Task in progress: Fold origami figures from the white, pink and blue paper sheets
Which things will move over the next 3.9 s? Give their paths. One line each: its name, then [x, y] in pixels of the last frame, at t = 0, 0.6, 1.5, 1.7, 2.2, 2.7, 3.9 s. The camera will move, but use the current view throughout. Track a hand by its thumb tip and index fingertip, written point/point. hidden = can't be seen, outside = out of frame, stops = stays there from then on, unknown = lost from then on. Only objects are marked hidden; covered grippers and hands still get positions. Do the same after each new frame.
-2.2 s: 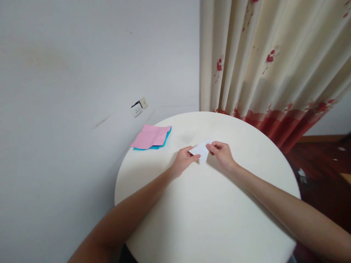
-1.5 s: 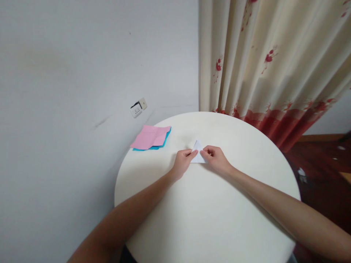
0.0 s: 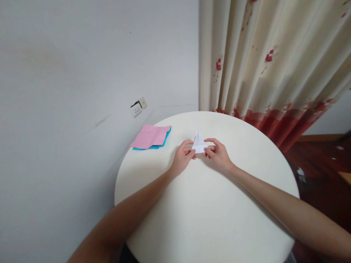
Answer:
left hand: [197, 150]/[194, 144] [196, 149]/[198, 147] [198, 150]/[196, 148] [198, 151]/[197, 149] [199, 151]/[197, 148] [200, 152]/[200, 150] [199, 151]/[199, 154]
right hand: [204, 148]/[204, 142] [204, 148]/[201, 147] [207, 146]/[203, 140] [203, 148]/[201, 147] [201, 151]/[202, 151] [201, 152]/[205, 155] [200, 150]/[204, 156]

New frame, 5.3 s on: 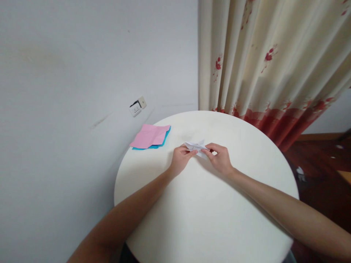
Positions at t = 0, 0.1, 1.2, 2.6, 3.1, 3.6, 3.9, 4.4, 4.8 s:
folded white paper: [197, 148] [197, 148] [197, 149] [198, 150] [197, 151] [195, 152] [200, 149] [202, 151] [204, 151]
left hand: [198, 151]/[197, 148] [198, 151]/[197, 148] [201, 153]/[202, 155] [202, 153]/[205, 155] [202, 155]/[204, 157] [199, 154]/[201, 155] [202, 156]/[201, 150] [202, 156]/[203, 150] [201, 156]/[204, 151]
right hand: [203, 150]/[201, 151] [202, 150]/[202, 151] [200, 151]/[201, 150] [202, 152]/[204, 158] [201, 153]/[203, 160] [201, 156]/[198, 156] [204, 146]/[205, 148] [204, 151]/[201, 149] [203, 153]/[203, 151]

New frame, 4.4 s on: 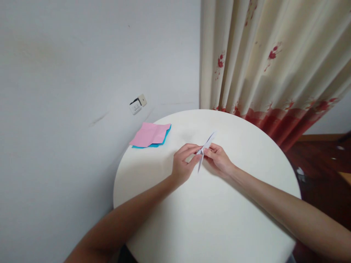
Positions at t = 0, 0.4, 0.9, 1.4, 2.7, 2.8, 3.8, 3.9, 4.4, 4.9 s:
folded white paper: [203, 150] [205, 150] [207, 152] [205, 153] [206, 153] [206, 153] [200, 146] [200, 147] [198, 150] [193, 151]
left hand: [203, 156]/[204, 149] [201, 155]/[205, 150] [202, 157]/[207, 151] [203, 155]/[202, 152] [202, 155]/[205, 154] [202, 154]/[205, 154] [199, 150]/[201, 150] [200, 151]/[202, 149] [202, 155]/[205, 156] [198, 155]/[194, 156]
right hand: [205, 150]/[202, 148] [204, 152]/[204, 150] [203, 154]/[204, 152] [202, 155]/[203, 154] [203, 154]/[204, 153] [203, 154]/[204, 153] [202, 149]/[203, 152] [202, 150]/[204, 153] [203, 153]/[202, 156] [204, 159]/[197, 155]

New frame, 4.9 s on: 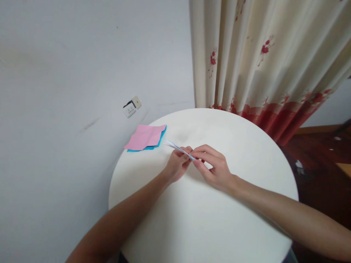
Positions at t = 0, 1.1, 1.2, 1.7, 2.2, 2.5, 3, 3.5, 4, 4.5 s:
folded white paper: [186, 153] [185, 159] [185, 159] [186, 158] [187, 158] [187, 158] [188, 157] [188, 163] [189, 170] [192, 149]
left hand: [191, 156]/[188, 157] [193, 164]/[190, 164] [194, 164]/[190, 164] [195, 162]/[191, 164] [194, 162]/[190, 162] [195, 162]/[191, 163] [194, 159]/[191, 159] [187, 165]/[190, 159] [189, 165]/[193, 163] [194, 151]/[192, 151]
right hand: [196, 161]/[189, 157] [197, 166]/[195, 170] [197, 166]/[195, 170] [197, 169]/[192, 167] [194, 164]/[191, 161] [194, 165]/[191, 165] [196, 161]/[191, 160] [204, 163]/[199, 165] [205, 164]/[200, 167] [198, 150]/[198, 153]

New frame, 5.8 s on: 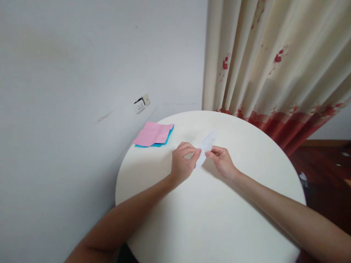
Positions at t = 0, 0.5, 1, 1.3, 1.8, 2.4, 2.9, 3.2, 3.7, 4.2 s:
folded white paper: [204, 150] [202, 150] [201, 151] [199, 147] [202, 147] [205, 143] [200, 149] stops
left hand: [201, 150]/[200, 157] [204, 153]/[201, 157] [202, 150]/[201, 155] [198, 148]/[199, 152] [206, 154]/[209, 159] [207, 156]/[208, 164] [203, 151]/[203, 153] [204, 152]/[203, 154] [202, 150]/[202, 153] [199, 148]/[199, 153]
right hand: [205, 153]/[203, 153] [204, 152]/[205, 155] [207, 150]/[208, 154] [208, 146]/[206, 153] [207, 148]/[207, 154] [210, 145]/[210, 151] [205, 151]/[206, 156] [204, 152]/[206, 157] [205, 150]/[206, 156] [206, 149]/[207, 155]

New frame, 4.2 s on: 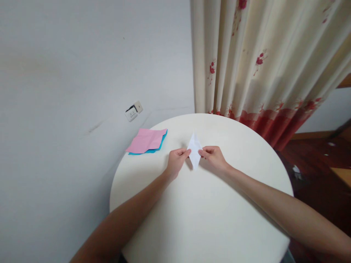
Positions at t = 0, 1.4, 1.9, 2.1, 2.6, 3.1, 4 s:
folded white paper: [194, 150] [193, 155] [193, 154] [193, 154] [194, 157] [197, 162] [198, 161]
left hand: [192, 150]/[192, 155] [196, 154]/[196, 156] [195, 154]/[195, 156] [195, 154]/[195, 155] [197, 156]/[197, 158] [201, 161]/[200, 165] [200, 157]/[198, 161]
right hand: [198, 151]/[200, 156] [197, 154]/[197, 159] [197, 153]/[198, 159] [197, 154]/[198, 159] [201, 147]/[198, 148] [203, 145]/[200, 143] [202, 146]/[203, 149]

